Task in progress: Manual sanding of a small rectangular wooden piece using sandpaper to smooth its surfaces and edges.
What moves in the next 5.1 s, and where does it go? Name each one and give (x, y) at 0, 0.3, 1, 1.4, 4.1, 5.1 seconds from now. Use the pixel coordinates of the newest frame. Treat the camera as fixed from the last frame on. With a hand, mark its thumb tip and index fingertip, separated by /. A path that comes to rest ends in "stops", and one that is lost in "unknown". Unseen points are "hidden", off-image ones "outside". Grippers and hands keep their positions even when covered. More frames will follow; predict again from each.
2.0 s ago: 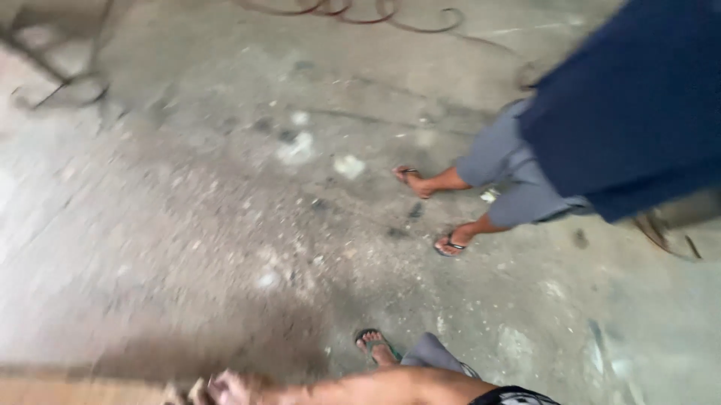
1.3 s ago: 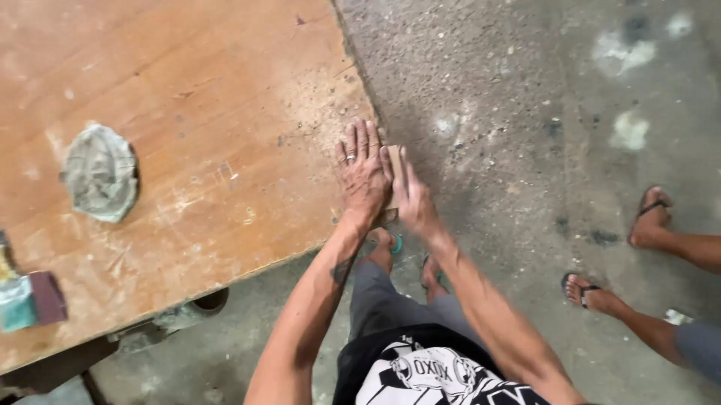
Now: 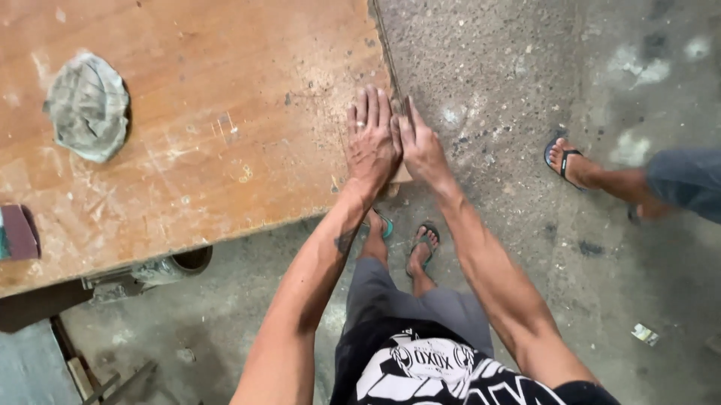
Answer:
small rectangular wooden piece: (400, 166) (400, 147) (386, 144) (380, 139) (383, 152) (354, 139)
folded maroon sandpaper: (407, 116) (460, 215) (417, 165) (404, 157) (512, 276) (501, 268)
left hand: (397, 120)/(384, 93) (388, 113)/(371, 84) (377, 129)/(364, 98) (379, 126)/(368, 94) (374, 132)/(355, 120) (367, 196)/(359, 182)
right hand: (393, 125)/(400, 102) (460, 212)/(458, 205) (396, 149)/(425, 150) (391, 136)/(418, 139) (502, 259)/(532, 264) (492, 251)/(509, 259)

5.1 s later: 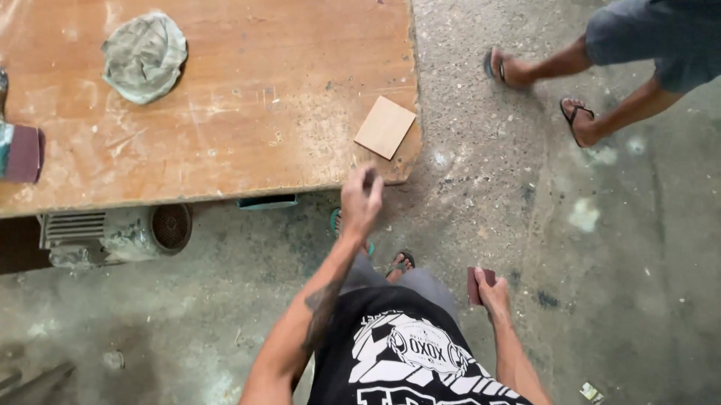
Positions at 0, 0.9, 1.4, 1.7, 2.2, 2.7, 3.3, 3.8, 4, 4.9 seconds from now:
small rectangular wooden piece: (385, 127) (391, 141) (394, 144) (395, 145) (395, 143) (398, 141) (400, 140) (402, 140) (398, 149) (395, 145)
folded maroon sandpaper: (480, 286) (484, 282) (486, 281) (489, 277) (501, 264) (449, 246) (464, 267) (475, 282) (468, 262) (414, 166)
left hand: (385, 178)/(380, 165) (396, 171)/(383, 157) (402, 171)/(389, 166) (402, 170)/(390, 166) (399, 172)/(389, 169) (399, 151)/(384, 121) (403, 144)/(382, 112) (401, 144)/(381, 113) (401, 150)/(383, 117) (386, 142)/(378, 115)

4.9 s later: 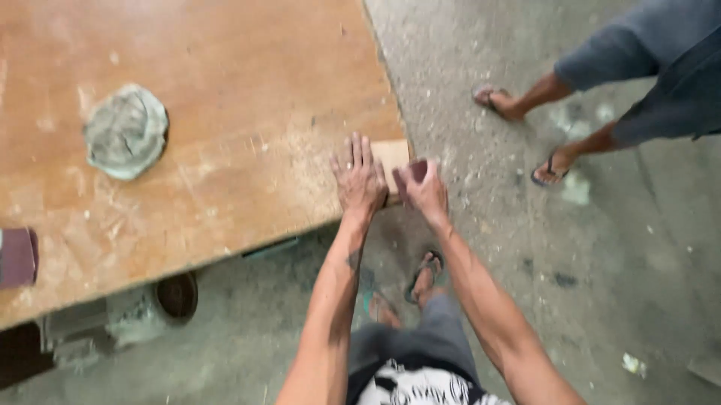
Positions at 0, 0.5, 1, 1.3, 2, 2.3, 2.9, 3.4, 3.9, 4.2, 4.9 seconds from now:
folded maroon sandpaper: (411, 179) (403, 153) (406, 149) (408, 141) (407, 148) (406, 148) (406, 148) (404, 147) (405, 155) (406, 172) (403, 172)
right hand: (401, 170)/(420, 169) (400, 137)/(424, 139) (399, 133)/(417, 142) (399, 134)/(418, 140) (398, 137)/(416, 145) (399, 135)/(414, 146) (398, 135)/(414, 145) (397, 134)/(414, 142) (396, 145)/(415, 154) (396, 153)/(412, 164) (395, 157)/(413, 166)

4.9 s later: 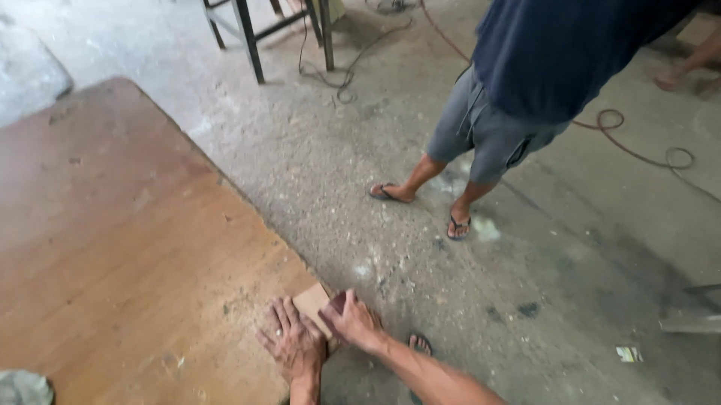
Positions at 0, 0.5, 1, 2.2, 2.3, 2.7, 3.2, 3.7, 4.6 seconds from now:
folded maroon sandpaper: (335, 311) (328, 303) (337, 315) (334, 294) (335, 290) (331, 297) (344, 317) (343, 320) (331, 297)
right hand: (320, 303)/(342, 297) (314, 297)/(337, 286) (324, 308)/(340, 299) (319, 288)/(341, 280) (320, 282)/(343, 275) (319, 289)/(343, 282) (330, 308)/(353, 301) (329, 311)/(351, 305) (317, 297)/(342, 291)

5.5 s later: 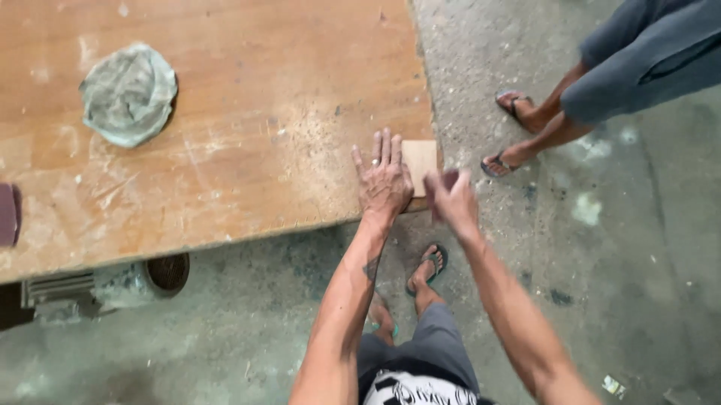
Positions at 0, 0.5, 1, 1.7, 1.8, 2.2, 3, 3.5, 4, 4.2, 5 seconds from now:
folded maroon sandpaper: (442, 190) (438, 151) (436, 179) (442, 160) (435, 194) (438, 198) (437, 190) (433, 152) (431, 194) (432, 159) (433, 150)
right hand: (427, 164)/(450, 172) (427, 137)/(451, 146) (428, 159)/(445, 173) (434, 143)/(452, 156) (431, 166)/(447, 179) (431, 168)/(451, 179) (423, 164)/(448, 171) (421, 139)/(450, 143) (419, 171)/(447, 175) (416, 146)/(448, 149) (421, 136)/(447, 141)

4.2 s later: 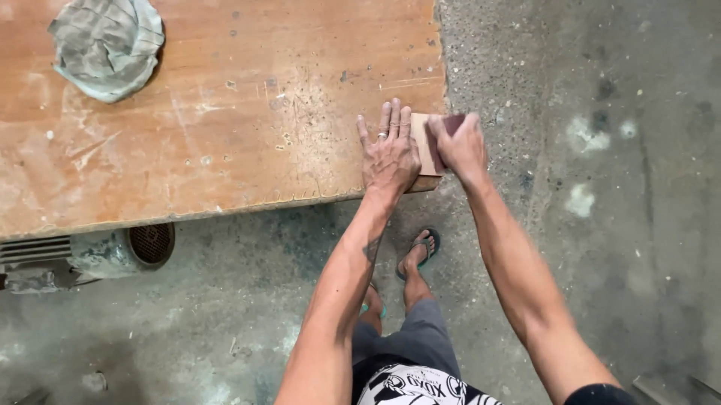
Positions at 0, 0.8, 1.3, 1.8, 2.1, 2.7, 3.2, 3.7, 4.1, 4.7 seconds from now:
small rectangular wooden piece: (422, 145) (425, 146) (427, 141) (428, 139) (426, 143) (425, 143) (423, 145) (441, 141) (457, 147) (457, 143)
folded maroon sandpaper: (445, 137) (447, 128) (446, 159) (445, 180) (449, 157) (455, 129) (456, 136) (486, 207) (481, 174) (471, 156)
left hand: (414, 140)/(410, 108) (413, 140)/(410, 107) (412, 139)/(408, 107) (411, 138)/(406, 106) (412, 138)/(408, 105) (413, 138)/(409, 106) (412, 139)/(409, 107) (438, 134)/(421, 103) (456, 121)/(450, 93) (456, 123)/(454, 96)
right hand: (430, 122)/(462, 127) (436, 111)/(462, 118) (425, 140)/(453, 149) (427, 151)/(454, 160) (441, 130)/(460, 142) (443, 110)/(468, 122) (436, 117)/(463, 130) (495, 182)/(490, 195) (472, 170)/(472, 165) (470, 144)/(471, 127)

